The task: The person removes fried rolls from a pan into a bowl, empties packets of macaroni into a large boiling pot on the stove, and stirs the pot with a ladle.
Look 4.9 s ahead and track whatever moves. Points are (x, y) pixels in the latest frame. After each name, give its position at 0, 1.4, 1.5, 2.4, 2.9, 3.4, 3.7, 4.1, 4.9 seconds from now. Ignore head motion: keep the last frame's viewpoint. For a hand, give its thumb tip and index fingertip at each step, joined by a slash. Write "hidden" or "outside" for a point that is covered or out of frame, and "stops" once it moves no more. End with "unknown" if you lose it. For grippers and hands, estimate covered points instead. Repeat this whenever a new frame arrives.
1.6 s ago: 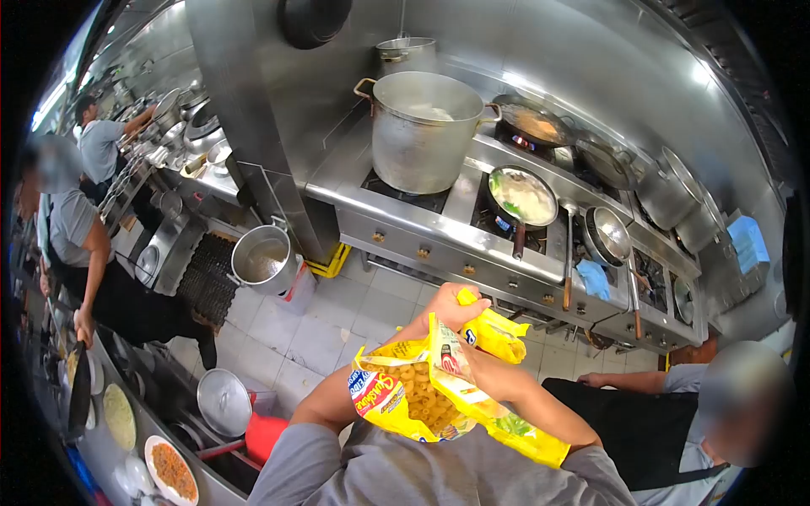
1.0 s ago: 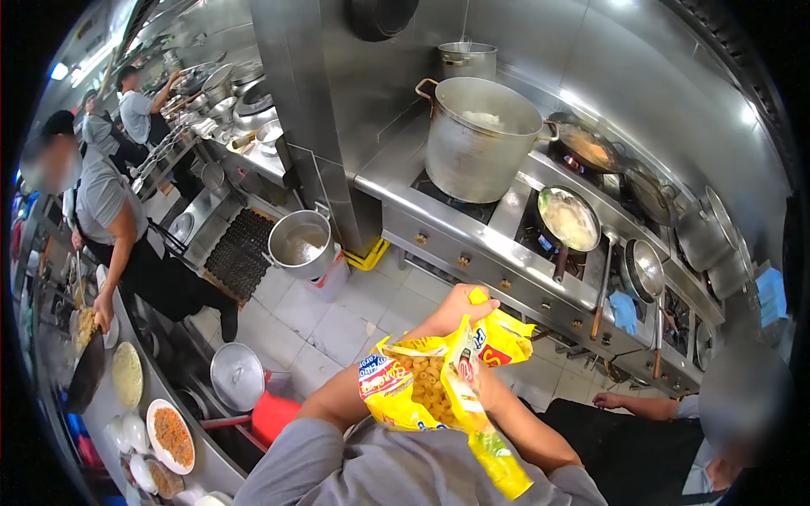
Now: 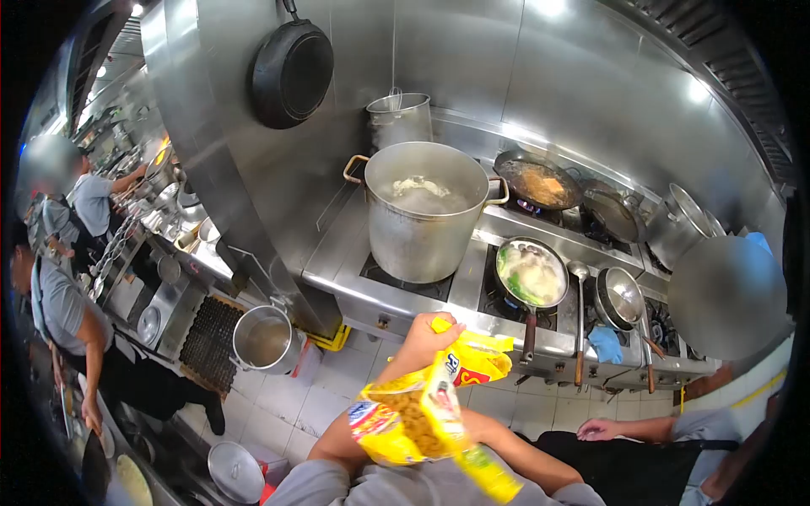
yellow macaroni packet: (409, 419) (403, 326) (412, 319) (465, 203) (462, 189) (464, 181) (467, 173) (465, 166) (442, 149)
yellow macaroni packet: (476, 358) (595, 493) stops
left hand: (461, 323)/(453, 332) (380, 258)/(416, 271) (346, 304)/(398, 271) (467, 215)/(459, 210) (463, 188)/(465, 194) (462, 173)/(468, 181) (466, 167)/(474, 172) (459, 160)/(474, 162) (440, 148)/(460, 147)
right hand: (431, 455)/(413, 397) (393, 364)/(422, 325) (402, 357)/(430, 319) (479, 209)/(497, 194) (469, 178)/(481, 174) (473, 169)/(484, 161) (471, 159)/(481, 152) (464, 151)/(471, 141) (423, 118)/(444, 92)

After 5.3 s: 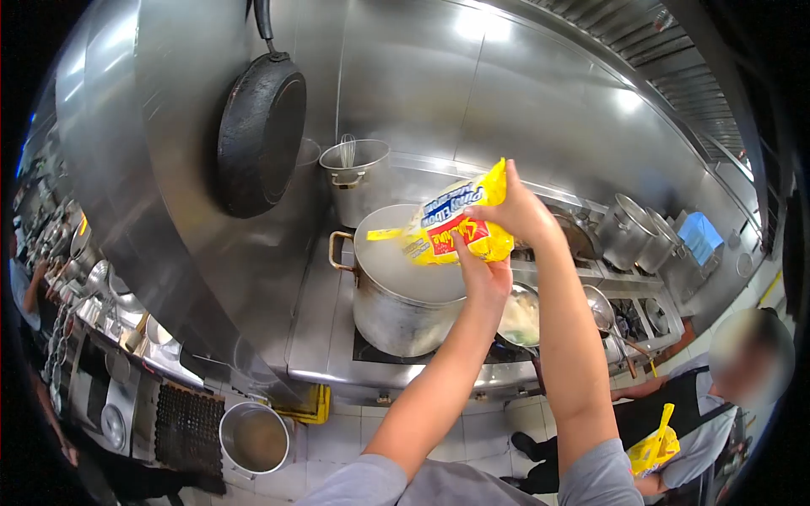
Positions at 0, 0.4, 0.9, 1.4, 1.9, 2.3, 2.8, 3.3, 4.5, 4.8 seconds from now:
yellow macaroni packet: (461, 224) (476, 221) (481, 230) (531, 249) (706, 376) (650, 443) (677, 493) (715, 470) (673, 340) (702, 389)
yellow macaroni packet: (653, 450) (653, 450) (653, 450) (653, 450) (653, 450) (667, 401) (687, 428) (672, 436) (610, 332) (614, 317)
left hand: (453, 230)/(470, 213) (473, 262)/(500, 261) (456, 373)/(470, 369) (502, 417)/(498, 380) (545, 439)/(558, 412) (608, 404)/(611, 379) (595, 370)/(599, 362) (589, 410)/(589, 401) (523, 323)/(525, 313) (528, 307)/(529, 299)
right hand: (476, 208)/(519, 156) (479, 195)/(487, 140) (464, 191)/(458, 142) (531, 237)/(537, 223) (577, 359)/(571, 340) (644, 448)/(633, 437) (637, 471)/(625, 458) (590, 441)/(575, 430) (574, 377)/(564, 362) (593, 389)/(563, 358)

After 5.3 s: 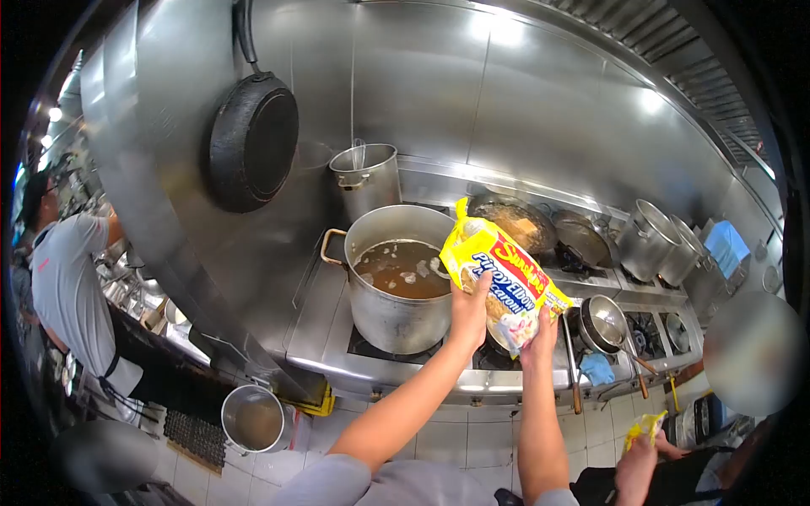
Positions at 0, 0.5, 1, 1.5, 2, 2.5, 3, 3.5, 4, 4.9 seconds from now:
yellow macaroni packet: (504, 281) (488, 252) (472, 235) (447, 218) (400, 233) (383, 203) (411, 231) (519, 282) (579, 489) (680, 478)
left hand: (487, 271)/(473, 259) (453, 245)/(469, 241) (441, 237)/(466, 227) (426, 241)/(453, 226) (448, 312)/(472, 318) (345, 274)/(371, 267) (362, 265)/(387, 257) (458, 387)/(457, 362) outside/(574, 482) (473, 491)/(468, 479)
right hand: (546, 304)/(543, 293) (525, 240)/(535, 232) (503, 200)/(518, 191) (452, 182)/(466, 158) (410, 210)/(384, 189) (387, 219)/(368, 215) (425, 240)/(414, 231) (559, 347)/(572, 331) outside/(599, 493) (595, 433)/(609, 421)

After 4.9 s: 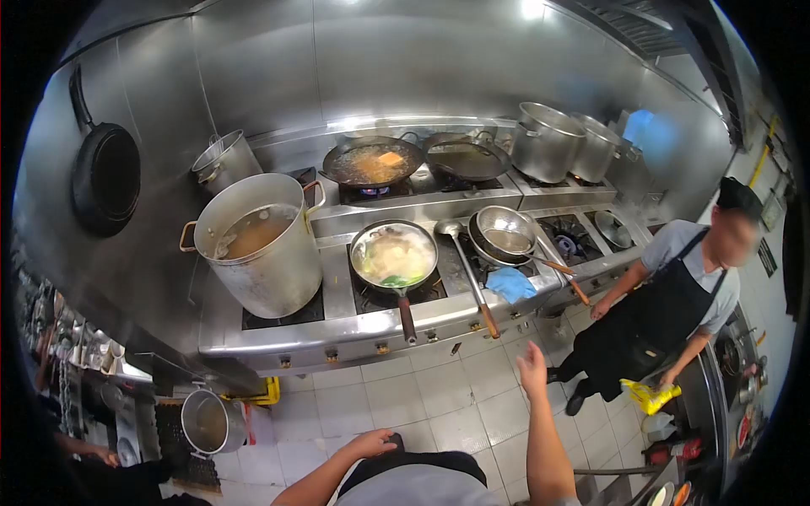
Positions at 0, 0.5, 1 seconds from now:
long metal ladle with wooden handle: (468, 272) (472, 261) (439, 205)
left hand: (394, 444)/(390, 432) (328, 500)/(327, 500) (363, 492)/(360, 491)
right hand: (517, 358)/(531, 341) (481, 315)/(486, 305) (508, 283)/(496, 265)

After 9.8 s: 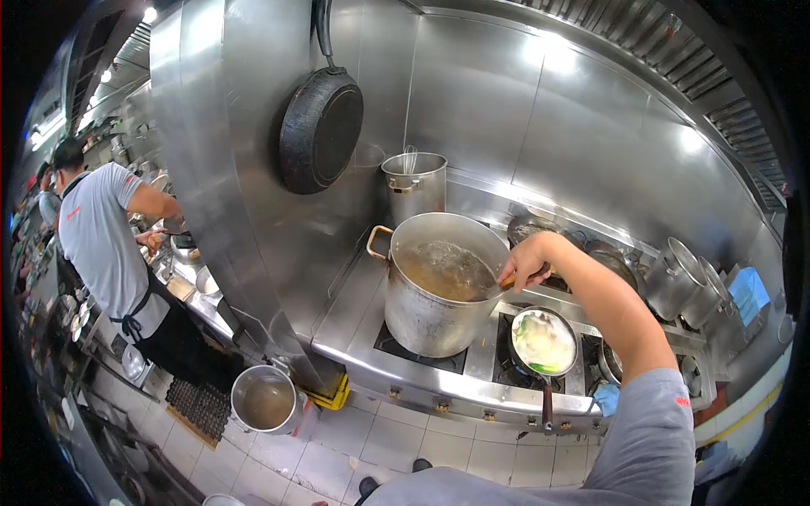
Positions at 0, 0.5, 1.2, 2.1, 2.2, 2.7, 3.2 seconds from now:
long metal ladle with wooden handle: (491, 290) (492, 286) (494, 281) (472, 274) (482, 274) (483, 286) (466, 282)

